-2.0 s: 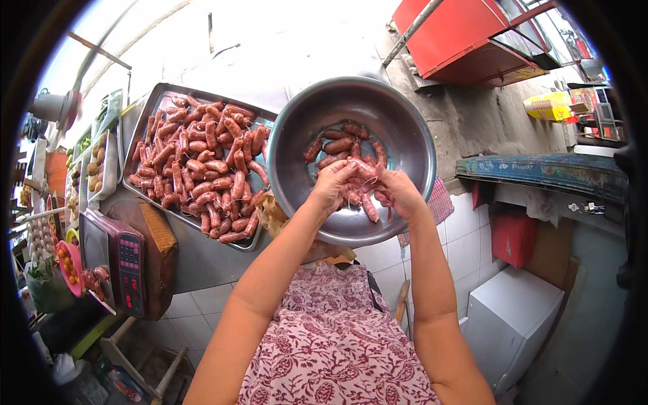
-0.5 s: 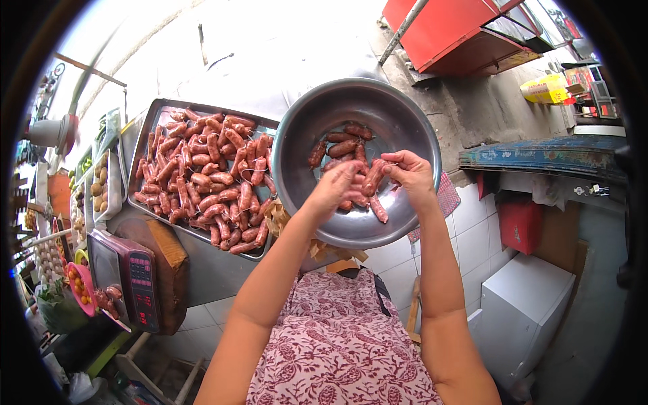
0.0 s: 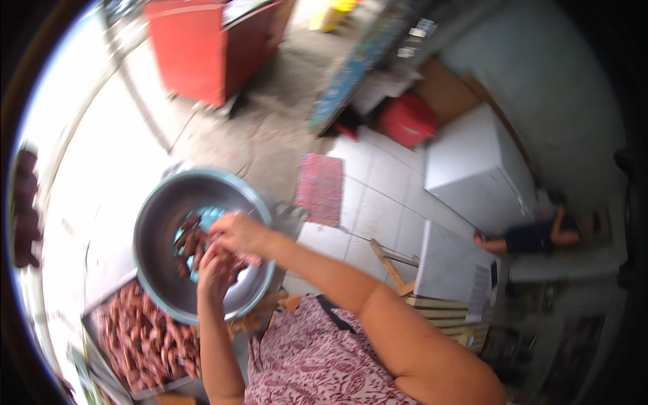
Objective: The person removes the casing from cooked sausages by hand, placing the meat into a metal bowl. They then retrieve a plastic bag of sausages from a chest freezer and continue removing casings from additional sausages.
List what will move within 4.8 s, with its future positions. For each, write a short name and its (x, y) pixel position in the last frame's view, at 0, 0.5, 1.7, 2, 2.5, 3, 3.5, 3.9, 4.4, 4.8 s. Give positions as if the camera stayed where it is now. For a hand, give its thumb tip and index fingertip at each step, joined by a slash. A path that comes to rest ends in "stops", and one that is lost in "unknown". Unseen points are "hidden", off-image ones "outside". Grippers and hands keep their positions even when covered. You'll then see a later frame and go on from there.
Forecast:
pink sausage link: (219, 246) (220, 241) (234, 247) (238, 249) (242, 252) (242, 259) (244, 259) (250, 257) (244, 265) (241, 271)
left hand: (226, 258)/(225, 249) (228, 251)/(226, 238) (226, 252)/(225, 248) (233, 250)/(233, 246) (234, 256)/(239, 248) (240, 253)/(244, 246) (241, 260)/(247, 262) (255, 260)/(255, 249) (245, 267)/(249, 261) (246, 273)/(250, 276)
right hand: (217, 241)/(212, 234) (235, 235)/(234, 228) (244, 241)/(236, 231) (243, 241)/(242, 237) (248, 241)/(245, 240) (252, 254)/(248, 258) (250, 236)/(250, 235) (252, 254)/(249, 255) (251, 247)/(252, 245) (241, 201)/(241, 201)

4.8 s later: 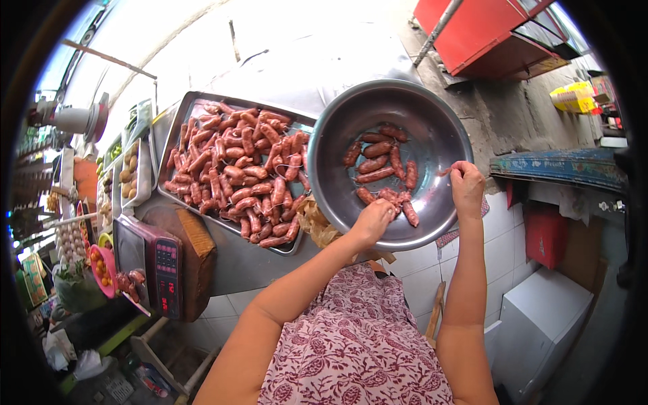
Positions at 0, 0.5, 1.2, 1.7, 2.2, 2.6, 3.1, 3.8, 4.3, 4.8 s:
reddish sausage link: (397, 162) (397, 162) (393, 184) (407, 214) (411, 210) (407, 200) hidden hidden hidden hidden
long pink sausage link: (375, 175) (375, 175) (375, 175) (375, 175) (375, 175) (375, 175) (383, 174) (392, 176) (409, 180) (413, 202)
left hand: (393, 213)/(392, 217) (394, 225)/(389, 222) (402, 195)/(404, 187) (422, 206)/(418, 221) (414, 203)/(416, 213) (408, 195)/(407, 201) (378, 183)/(380, 179) (381, 167)/(386, 160) (411, 228)/(408, 228) (413, 200)/(415, 206)
right hand: (452, 166)/(451, 166) (292, 168)/(286, 167) (399, 180)/(396, 172) (420, 206)/(418, 202) (417, 208)/(421, 206) (417, 189)/(421, 193) (468, 158)/(463, 151) (400, 196)/(400, 190) (420, 199)/(421, 199) (418, 210)/(422, 203)

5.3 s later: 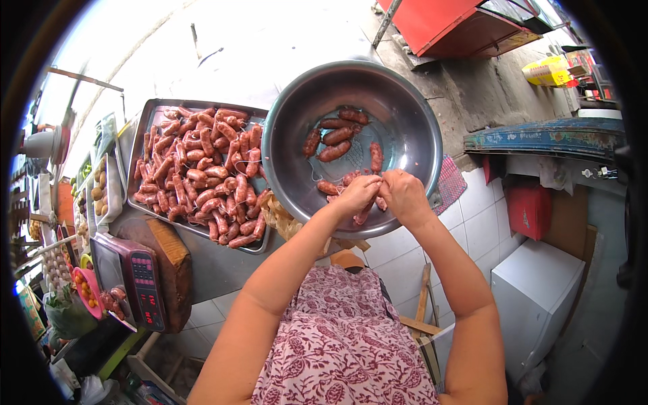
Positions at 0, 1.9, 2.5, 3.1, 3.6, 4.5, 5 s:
plump brown sausage link: (337, 136) (337, 136) (348, 147) (348, 166) (366, 188) (375, 188) hidden
left hand: (379, 183)/(386, 191) (251, 168)/(255, 169) (340, 192)/(340, 187) (351, 153)/(361, 160) (375, 181)/(380, 191) (375, 184)/(377, 185) (358, 185)/(362, 175)
right hand: (382, 182)/(388, 182) (380, 164)/(382, 162) (352, 147)/(351, 140) (374, 165)/(370, 153) (378, 184)/(375, 177) (378, 183)/(383, 179) (424, 130)/(420, 127)

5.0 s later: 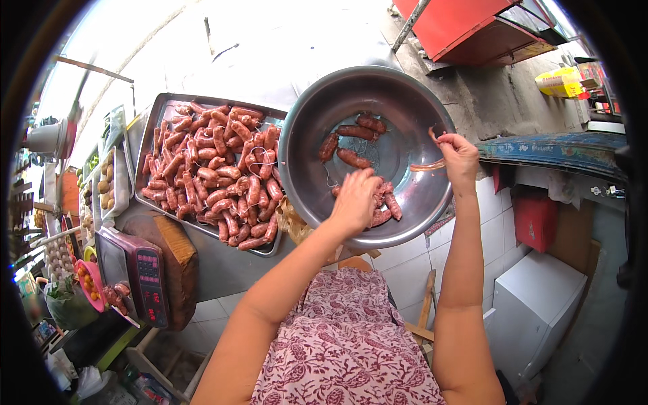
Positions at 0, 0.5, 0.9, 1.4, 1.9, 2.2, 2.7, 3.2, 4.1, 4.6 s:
curved reddish sausage link: (354, 159) (360, 155) (377, 172) (380, 184) (382, 181) (382, 174) (373, 163) (374, 181) (381, 188) (381, 192)
left hand: (373, 192)/(377, 182) (368, 146)/(368, 149) (381, 168)/(385, 176) (384, 181)/(386, 193) (381, 177)/(383, 185) (374, 169)/(379, 174) (373, 159)/(379, 160) (361, 181)/(378, 177) (380, 195)/(382, 185) (379, 189)/(377, 191)
right hand: (442, 140)/(438, 137) (406, 158)/(404, 158) (384, 172)/(380, 167) (386, 183)/(388, 182) (387, 180)/(389, 175) (389, 160)/(393, 158) (403, 155)/(395, 153) (403, 171)/(394, 168) (390, 180)/(389, 178) (392, 194)/(389, 189)

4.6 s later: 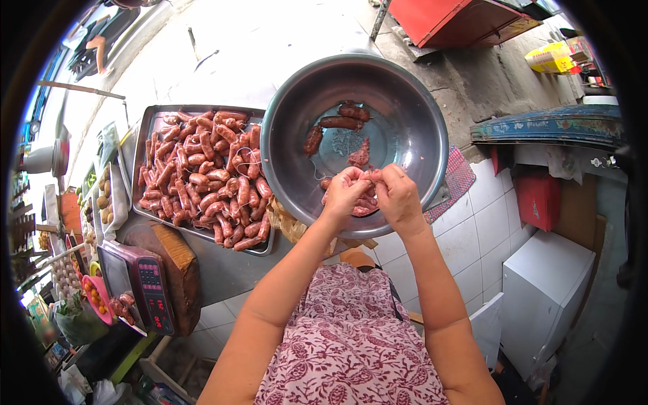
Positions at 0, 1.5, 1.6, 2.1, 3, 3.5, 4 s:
short brown sausage link: (313, 140) (313, 140) (313, 140) (313, 140) (321, 144) (325, 146) (340, 153)
red-brown sausage link: (353, 112) (353, 112) (353, 112) (353, 112) (353, 112) (363, 132) hidden
left hand: (368, 177)/(366, 179) (366, 194)/(362, 189) (363, 195)/(361, 189) (364, 200)/(363, 183) (348, 181)/(335, 159) (331, 151)/(327, 139) (332, 150)/(337, 133)
right hand: (380, 181)/(377, 176) (388, 111)/(377, 107) (349, 98)/(337, 98) (240, 106)/(241, 106) (260, 125)/(238, 118) (367, 127)/(363, 117) (354, 134)/(350, 118)

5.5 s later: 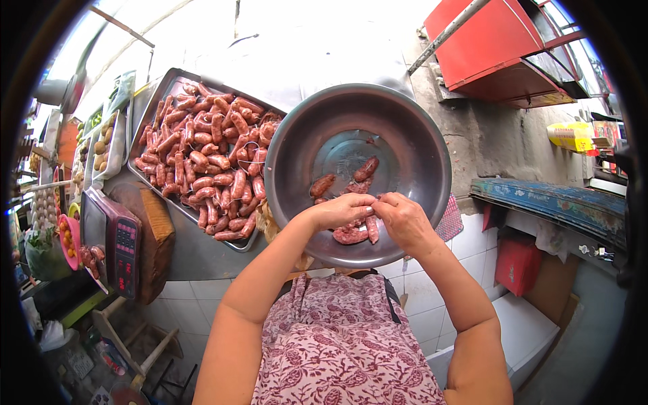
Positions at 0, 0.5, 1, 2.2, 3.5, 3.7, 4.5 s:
short brown sausage link: (322, 185) (322, 185) (325, 194) (370, 180) (325, 180) (338, 185) (352, 175)
left hand: (373, 213)/(380, 213) (367, 193)/(370, 191) (334, 200)/(329, 181) (369, 189)/(373, 181) (328, 184)/(335, 179) (336, 189)/(343, 186) (342, 178)/(344, 173)
right hand: (380, 215)/(378, 209) (379, 187)/(378, 186) (357, 90)/(349, 86) (382, 170)/(374, 186) (335, 172)/(336, 174) (343, 180)/(342, 180) (365, 170)/(361, 164)

